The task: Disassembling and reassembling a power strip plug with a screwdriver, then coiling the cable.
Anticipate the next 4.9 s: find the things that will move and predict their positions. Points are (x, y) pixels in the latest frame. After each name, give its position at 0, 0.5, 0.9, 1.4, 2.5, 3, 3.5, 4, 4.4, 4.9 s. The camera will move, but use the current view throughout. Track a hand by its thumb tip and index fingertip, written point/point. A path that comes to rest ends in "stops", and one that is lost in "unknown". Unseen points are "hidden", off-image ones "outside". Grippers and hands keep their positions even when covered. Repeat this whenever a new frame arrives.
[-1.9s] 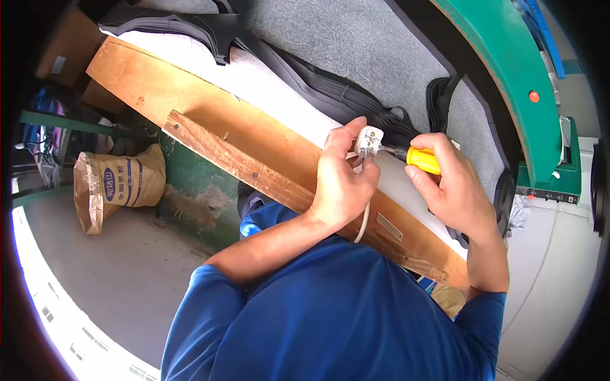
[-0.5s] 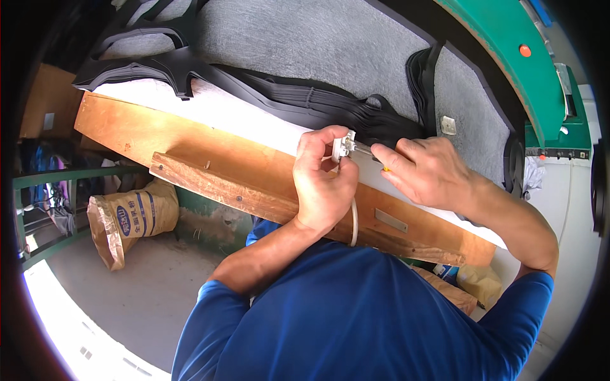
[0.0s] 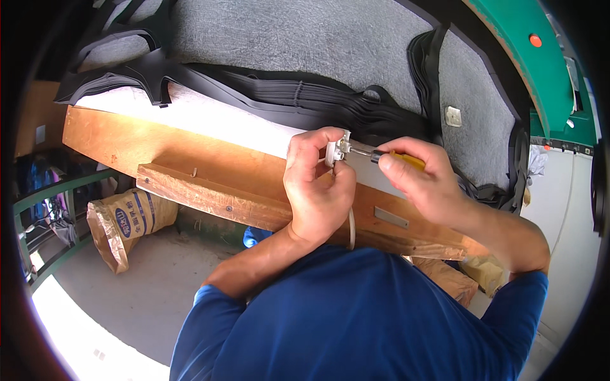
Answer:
white electrical plug with cable: (337, 150) (340, 153) (338, 148) (331, 148) (342, 153) (340, 152) (343, 156) (346, 158) stops
yellow-handled screwdriver: (393, 159) (389, 168) (393, 160) (388, 194) (375, 189) (376, 188) (379, 192) (382, 196) stops
left hand: (339, 160)/(338, 136) (339, 164)/(340, 137) (336, 160)/(340, 132) (326, 162)/(319, 132) (335, 170)/(327, 133) (335, 166)/(328, 133) (343, 170)/(332, 138) (347, 169)/(335, 138) (345, 172)/(336, 135) (348, 180)/(338, 138)
right hand: (381, 170)/(375, 154) (390, 183)/(378, 161) (374, 169)/(374, 154) (364, 204)/(373, 193) (353, 197)/(357, 182) (352, 196)/(357, 181) unknown

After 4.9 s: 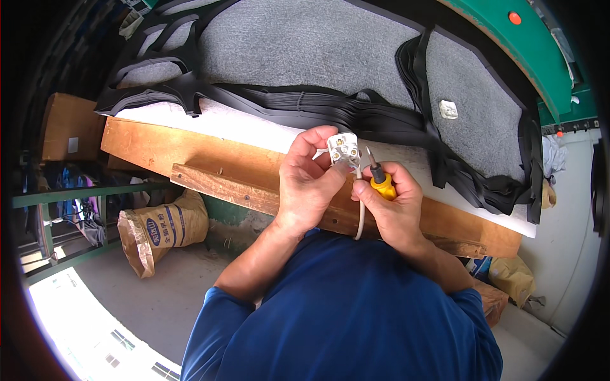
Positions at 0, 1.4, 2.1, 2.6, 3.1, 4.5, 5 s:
yellow-handled screwdriver: (381, 181) (373, 186) (366, 188) (369, 185) (373, 180) (392, 158) (391, 164)
left hand: (345, 167)/(333, 131) (340, 159)/(326, 136) (336, 160)/(327, 142) (331, 162)/(326, 139) (335, 165)/(327, 132) (351, 170)/(338, 141) (349, 167)/(340, 138)
right hand: (357, 186)/(364, 174) (351, 192)/(356, 181) (344, 198)/(347, 186) (346, 193)/(350, 185) (350, 185)/(355, 178) (362, 157)/(378, 152) (366, 160)/(377, 157)

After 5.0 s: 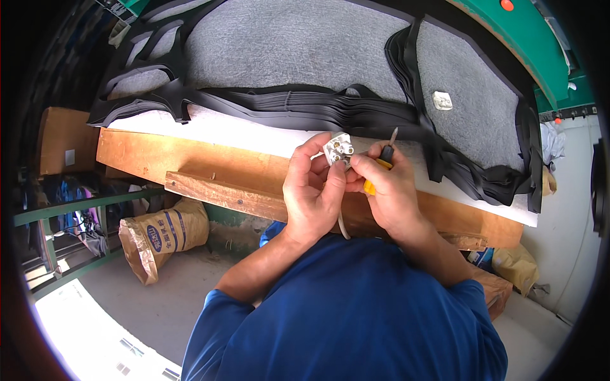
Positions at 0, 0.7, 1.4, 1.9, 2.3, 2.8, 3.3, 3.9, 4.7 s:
yellow-handled screwdriver: (384, 160) (382, 164) (366, 184) (365, 185) (370, 180) (374, 178) (374, 179) (369, 179) (368, 177)
left hand: (341, 166)/(329, 136) (342, 167)/(330, 139) (330, 160)/(315, 135) (328, 165)/(317, 139) (326, 168)/(322, 139) (328, 166)/(323, 139) (325, 170)/(321, 141) (329, 169)/(323, 140) (332, 178)/(324, 138)
right hand: (358, 158)/(369, 154) (353, 161)/(366, 159) (342, 188)/(350, 182) (341, 186)/(340, 180) (344, 182)/(346, 174) (346, 178)/(359, 171) (347, 179)/(360, 172) (342, 181)/(353, 168) (344, 178)/(353, 167)

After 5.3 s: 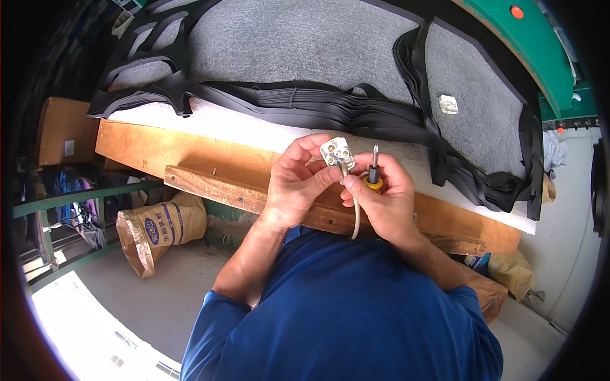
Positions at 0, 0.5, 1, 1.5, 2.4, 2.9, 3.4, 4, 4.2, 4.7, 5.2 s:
white electrical plug with cable: (337, 154) (335, 153) (337, 153) (336, 155) (334, 157) (338, 160) (342, 162) stops
right hand: (348, 179)/(354, 160) (346, 189)/(354, 169) (349, 182)/(360, 169) (353, 181)/(362, 169) (357, 172)/(361, 162) (354, 177)/(360, 166) (360, 175)/(364, 164) (363, 172)/(363, 167) (365, 171)/(366, 167) (363, 174)/(367, 168) (360, 182)/(373, 175)

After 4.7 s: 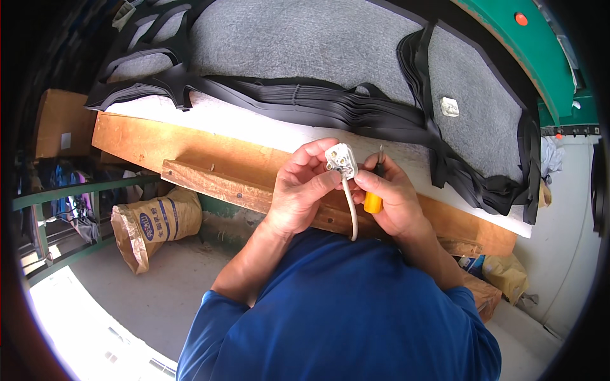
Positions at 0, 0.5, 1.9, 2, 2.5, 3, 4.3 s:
white electrical plug with cable: (341, 161) (345, 164) (348, 168) (347, 169) (341, 164) (329, 170) (326, 166)
yellow-handled screwdriver: (375, 190) (385, 184) (390, 194) (390, 192) (388, 193) (388, 203) (376, 176)
left hand: (336, 175)/(335, 142) (337, 178)/(341, 145) (339, 180)/(343, 151) (339, 180)/(343, 152) (335, 175)/(333, 147) (315, 182)/(330, 148) (313, 177)/(328, 145)
right hand: (364, 174)/(368, 168) (361, 181)/(374, 175) (365, 184)/(381, 183) (365, 184)/(382, 182) (363, 191)/(371, 178) (382, 217)/(372, 180) (381, 180)/(374, 171)

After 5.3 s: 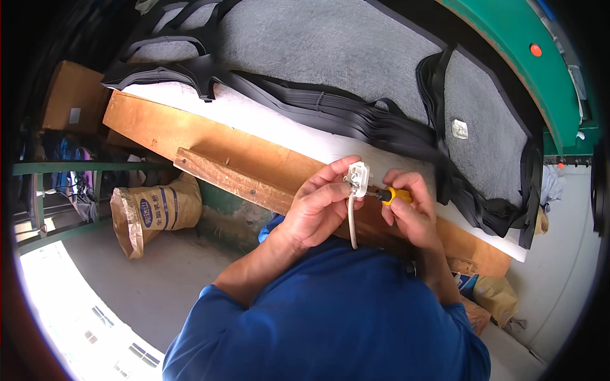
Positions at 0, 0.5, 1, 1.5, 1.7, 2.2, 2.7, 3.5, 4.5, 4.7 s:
white electrical plug with cable: (357, 179) (358, 178) (361, 178) (365, 176) (365, 179) (371, 176) (371, 182) (382, 199) (379, 189) (377, 190)
yellow-handled screwdriver: (390, 196) (389, 197) (392, 200) (399, 197) (395, 200) (395, 196) (396, 199) (411, 209) (405, 205) (408, 204)
left hand: (344, 187)/(354, 160) (347, 187)/(357, 158) (351, 188)/(361, 159) (354, 189)/(364, 158) (356, 191)/(366, 159) (363, 191)/(369, 153) (371, 213)/(370, 154) (372, 226)/(383, 173) (372, 217)/(380, 165) (369, 213)/(378, 164)
right hand: (406, 189)/(392, 179) (402, 190)/(389, 186) (409, 192)/(394, 186) (416, 194)/(403, 187) (410, 189)/(395, 189) (408, 191)/(392, 187) (401, 206)/(396, 189) (418, 199)/(405, 197) (416, 198)/(401, 198) (403, 217)/(407, 196)

